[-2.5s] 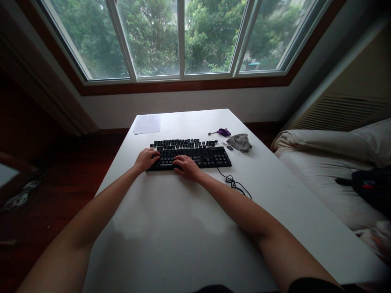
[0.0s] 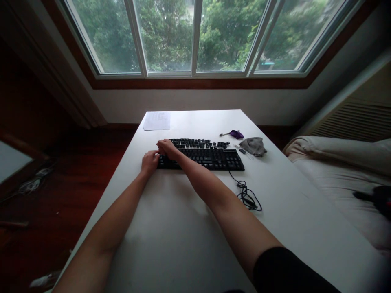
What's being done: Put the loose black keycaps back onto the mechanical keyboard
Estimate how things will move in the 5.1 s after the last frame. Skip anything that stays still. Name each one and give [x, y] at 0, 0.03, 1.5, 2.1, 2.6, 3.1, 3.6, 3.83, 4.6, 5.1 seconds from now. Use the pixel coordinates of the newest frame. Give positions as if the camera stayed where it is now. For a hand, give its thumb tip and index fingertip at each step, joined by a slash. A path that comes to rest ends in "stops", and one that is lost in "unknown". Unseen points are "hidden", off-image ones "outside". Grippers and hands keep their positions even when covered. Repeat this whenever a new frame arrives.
small black keycap: hidden hidden [164, 142] [168, 146] [168, 152] [165, 142] [159, 149] hidden hidden hidden
left hand: [159, 155]/[161, 152] [159, 155]/[161, 152] [155, 155]/[159, 153] [157, 155]/[158, 152] [159, 156]/[159, 153] [158, 156]/[159, 153] [159, 155]/[160, 153] [162, 156]/[163, 152] [173, 168]/[173, 155] [173, 167]/[174, 155]
right hand: [156, 144]/[163, 146] [156, 145]/[163, 147] [168, 147]/[167, 146] [171, 149]/[170, 149] [170, 155]/[170, 154] [166, 144]/[169, 148] [160, 146]/[164, 149] [168, 139]/[169, 143] [170, 146]/[171, 145] [175, 146]/[174, 144]

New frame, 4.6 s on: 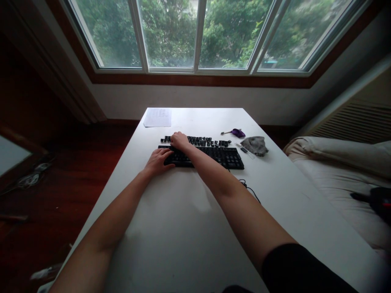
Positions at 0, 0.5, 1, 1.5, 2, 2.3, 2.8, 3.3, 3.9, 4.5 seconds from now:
small black keycap: hidden [176, 141] [177, 148] [173, 150] [174, 150] [174, 149] [173, 150] [174, 149] [174, 149] hidden
right hand: [171, 144]/[172, 142] [176, 143]/[176, 141] [178, 150]/[177, 149] [175, 151]/[175, 151] stops

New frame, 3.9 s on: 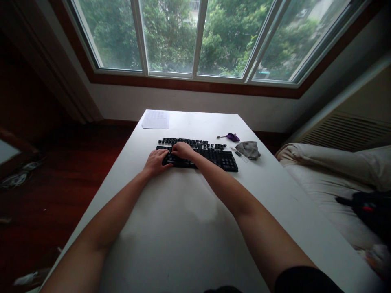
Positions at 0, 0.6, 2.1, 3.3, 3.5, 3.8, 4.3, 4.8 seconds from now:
right hand: [172, 153]/[173, 153] [172, 153]/[172, 151] [176, 146]/[175, 144] [172, 144]/[175, 143] [173, 144]/[174, 143] [172, 144]/[173, 144] [171, 145]/[172, 145] [171, 142]/[170, 142]

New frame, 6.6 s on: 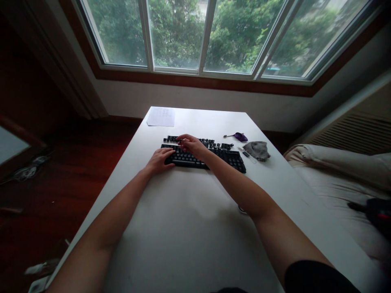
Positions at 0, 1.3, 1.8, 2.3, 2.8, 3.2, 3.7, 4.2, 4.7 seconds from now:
small black keycap: [178, 142] [187, 146] [189, 140] [189, 144] [182, 149] [181, 149] hidden hidden hidden
right hand: [180, 142]/[178, 139] [186, 149]/[190, 146] [189, 144]/[190, 139] [191, 146]/[190, 143] [184, 152]/[182, 151] [183, 153]/[182, 152] [180, 140]/[185, 145] [176, 139]/[181, 144] [184, 142]/[181, 143]

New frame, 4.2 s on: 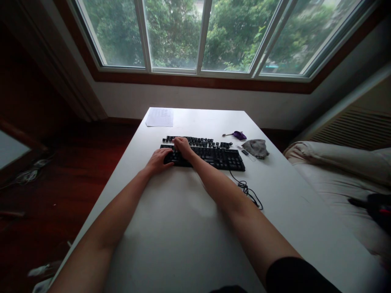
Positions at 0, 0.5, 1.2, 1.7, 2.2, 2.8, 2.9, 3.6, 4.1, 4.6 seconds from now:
right hand: [174, 139]/[179, 144] [182, 143]/[179, 143] [180, 146]/[178, 146] [182, 144]/[177, 144] [184, 148]/[180, 145] [188, 150]/[181, 147] [188, 150]/[181, 148] [186, 152]/[183, 150] [186, 152]/[184, 153] [183, 157]/[183, 157]

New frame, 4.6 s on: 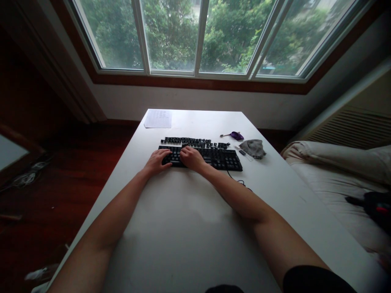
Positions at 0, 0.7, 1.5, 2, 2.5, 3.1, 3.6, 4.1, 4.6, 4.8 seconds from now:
right hand: [180, 157]/[181, 158] [176, 165]/[176, 154] [182, 144]/[182, 144] [184, 144]/[183, 143] [186, 152]/[185, 152] [186, 153]/[185, 153] [185, 153]/[185, 153] [186, 152]/[185, 152] [185, 149]/[187, 151] [185, 149]/[187, 148]

